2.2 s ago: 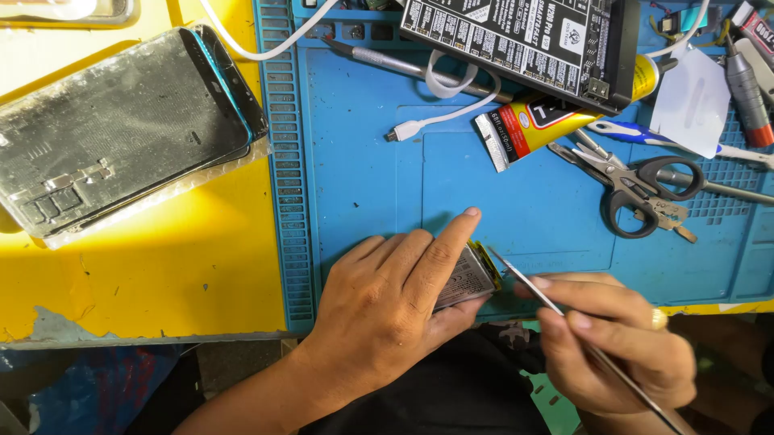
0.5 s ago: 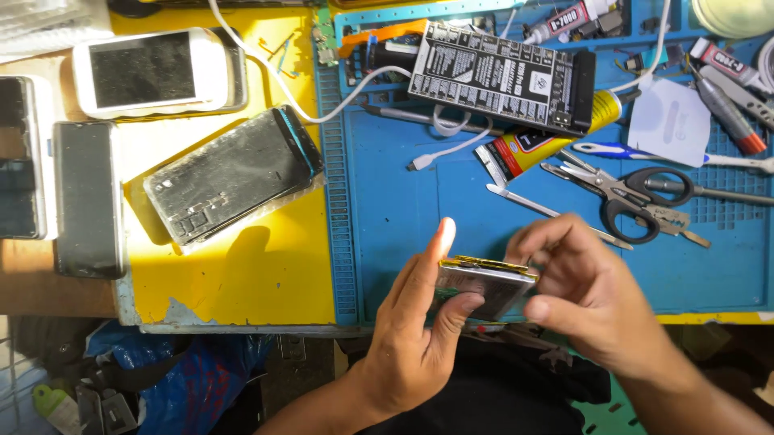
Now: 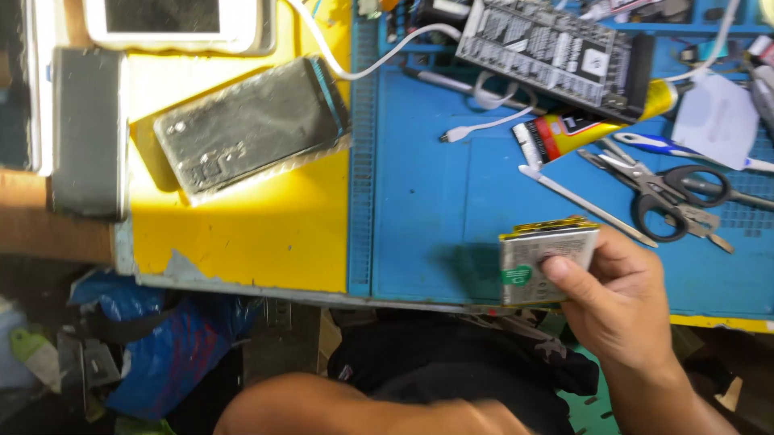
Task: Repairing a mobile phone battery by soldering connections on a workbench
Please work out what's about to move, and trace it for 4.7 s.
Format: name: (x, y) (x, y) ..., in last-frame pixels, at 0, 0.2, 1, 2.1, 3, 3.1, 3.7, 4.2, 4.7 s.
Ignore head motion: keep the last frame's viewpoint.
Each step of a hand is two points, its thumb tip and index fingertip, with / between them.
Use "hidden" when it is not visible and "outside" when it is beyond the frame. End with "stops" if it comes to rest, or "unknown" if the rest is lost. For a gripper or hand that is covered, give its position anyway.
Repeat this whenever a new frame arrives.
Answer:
silver phone battery: (547, 265) (568, 271) (560, 313) (554, 315) (550, 314) (548, 315) (550, 320) (554, 319) (534, 326)
right hand: (552, 262)/(549, 238) (574, 268)/(576, 243) (538, 317)/(539, 295) (534, 318)/(531, 312) (528, 317)/(522, 307) (529, 318)/(522, 307) (528, 322)/(519, 309) (532, 318)/(539, 330) (540, 341)/(523, 319)

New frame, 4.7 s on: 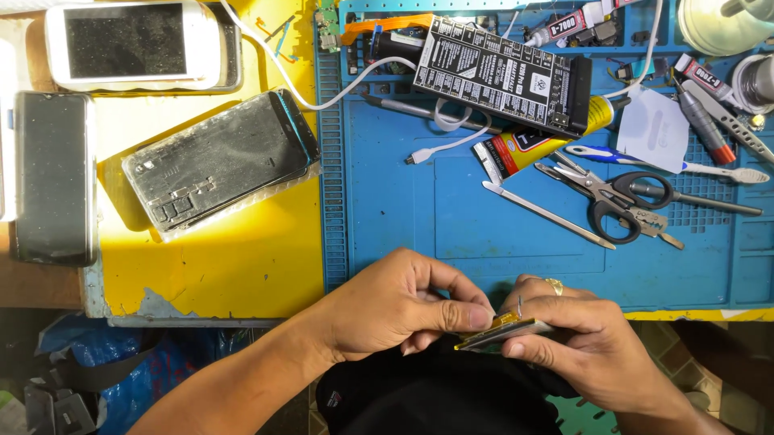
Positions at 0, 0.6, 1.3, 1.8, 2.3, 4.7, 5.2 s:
silver phone battery: (502, 332) (508, 364) (480, 274) (425, 294) hidden (416, 259) (416, 259)
blue-handled soldering iron: hidden hidden hidden hidden hidden outside (120, 379)
left hand: (487, 316)/(488, 323) (490, 355)/(477, 347) (412, 311)/(402, 306) (411, 299)/(402, 303) (394, 301)/(380, 304) outside (80, 337)/(60, 342)
right hand: (509, 347)/(492, 327) (513, 376)/(501, 350) (491, 293)/(466, 296) (456, 257)/(456, 276) (419, 302)/(419, 308) (524, 263)/(539, 280) (541, 309)/(566, 340)

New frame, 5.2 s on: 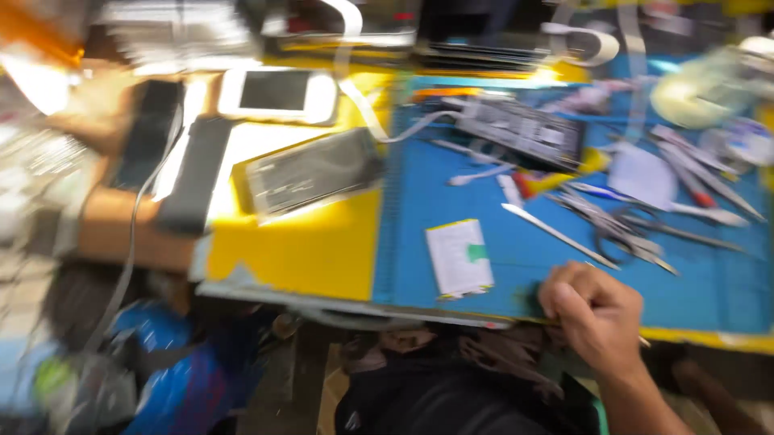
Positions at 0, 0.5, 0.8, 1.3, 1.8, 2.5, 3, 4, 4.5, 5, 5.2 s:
blue-handled soldering iron: (204, 332) (396, 372) (434, 365) (442, 364) (446, 369) stops
metal craft knife: (466, 150) (466, 150) (466, 150) (453, 138) (446, 175) (554, 329) (541, 318) stops
left hand: (149, 321)/(138, 318) (391, 384)/(399, 377) (433, 371)/(443, 375) (437, 369)/(449, 371) (443, 376)/(443, 389) (445, 371)/(454, 390) (445, 371)/(454, 389) (438, 372)/(441, 389) (445, 385)/(439, 370) (442, 378)/(449, 363) (442, 381)/(442, 365)
right hand: (559, 283)/(579, 313) (726, 200)/(720, 192) (732, 192)/(730, 186) (477, 160)/(486, 169) (440, 173)/(447, 168) (552, 330)/(537, 317) (537, 324)/(540, 317) (543, 322)/(545, 317) stops

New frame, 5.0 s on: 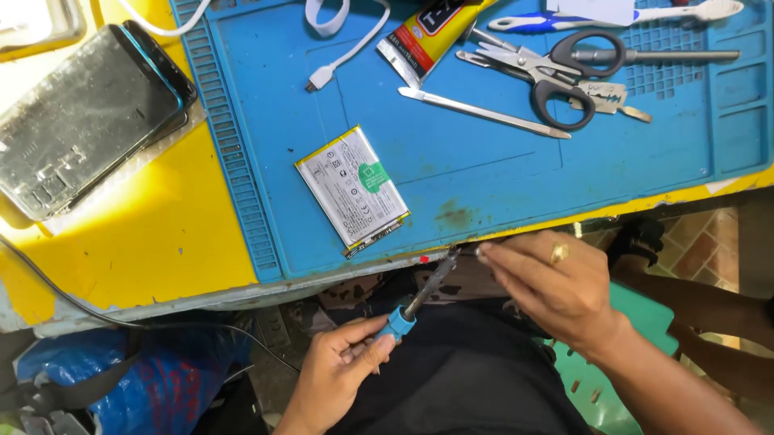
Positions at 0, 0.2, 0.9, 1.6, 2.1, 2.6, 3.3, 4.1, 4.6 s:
blue-handled soldering iron: (400, 321) (402, 319) (401, 321) (377, 324) (301, 269) (277, 193) outside outside outside
metal craft knife: (484, 253) (482, 252) (489, 248) (593, 112) hidden hidden hidden hidden hidden
left hand: (391, 340)/(400, 315) (393, 341)/(394, 318) (400, 342)/(389, 318) (371, 348)/(385, 327) (314, 328)/(313, 277) outside (25, 384)/outside (295, 300)/(299, 280) (294, 298)/(294, 280)
right hand: (490, 254)/(489, 248) (488, 257)/(488, 248) (490, 256)/(490, 249) (595, 147)/(589, 126) (355, 333)/(312, 268) (328, 239)/(280, 163) outside outside outside

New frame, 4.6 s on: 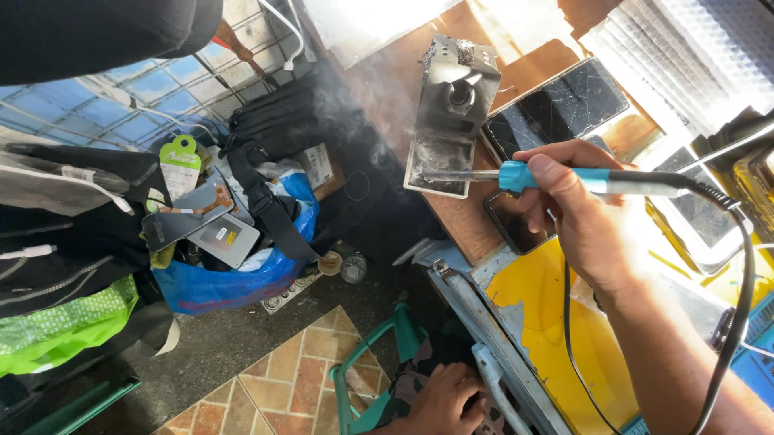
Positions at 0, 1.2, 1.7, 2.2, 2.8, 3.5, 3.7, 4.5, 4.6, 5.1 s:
blue-handled soldering iron: (516, 176) outside outside outside outside outside outside outside outside outside
spool of solder wire: outside outside outside outside outside (693, 422) stops
left hand: (484, 400)/(490, 387) outside outside outside outside outside outside outside outside outside
right hand: (539, 160)/(521, 161) outside outside outside outside outside outside outside outside outside

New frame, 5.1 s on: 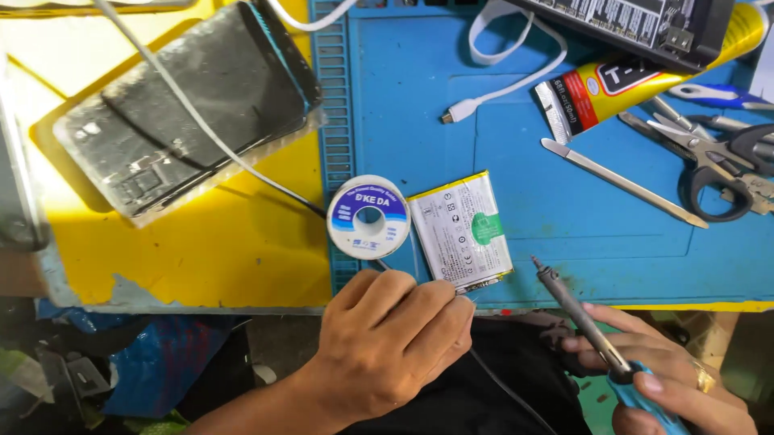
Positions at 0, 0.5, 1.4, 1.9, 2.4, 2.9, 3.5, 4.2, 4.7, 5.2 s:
blue-handled soldering iron: (631, 381) (638, 376) (599, 343) (606, 406) (585, 390) (585, 392) (584, 395) (585, 396) (590, 388) (604, 401)
left hand: (465, 299)/(459, 308) (469, 309)/(463, 308) (436, 318)/(434, 318) (444, 303)/(446, 312) (446, 294)/(442, 313) (442, 296)/(443, 308) (443, 294)/(442, 311) (449, 289)/(444, 309) (445, 296)/(446, 307) (436, 294)/(441, 311)
right hand: (633, 375)/(586, 355) (641, 358)/(587, 351) (596, 353)/(621, 306) (610, 381)/(584, 393) (600, 378)/(584, 399) (598, 386)/(576, 392) (591, 388)/(570, 393) (586, 386)/(573, 400) (598, 369)/(582, 399) (612, 379)/(580, 399)

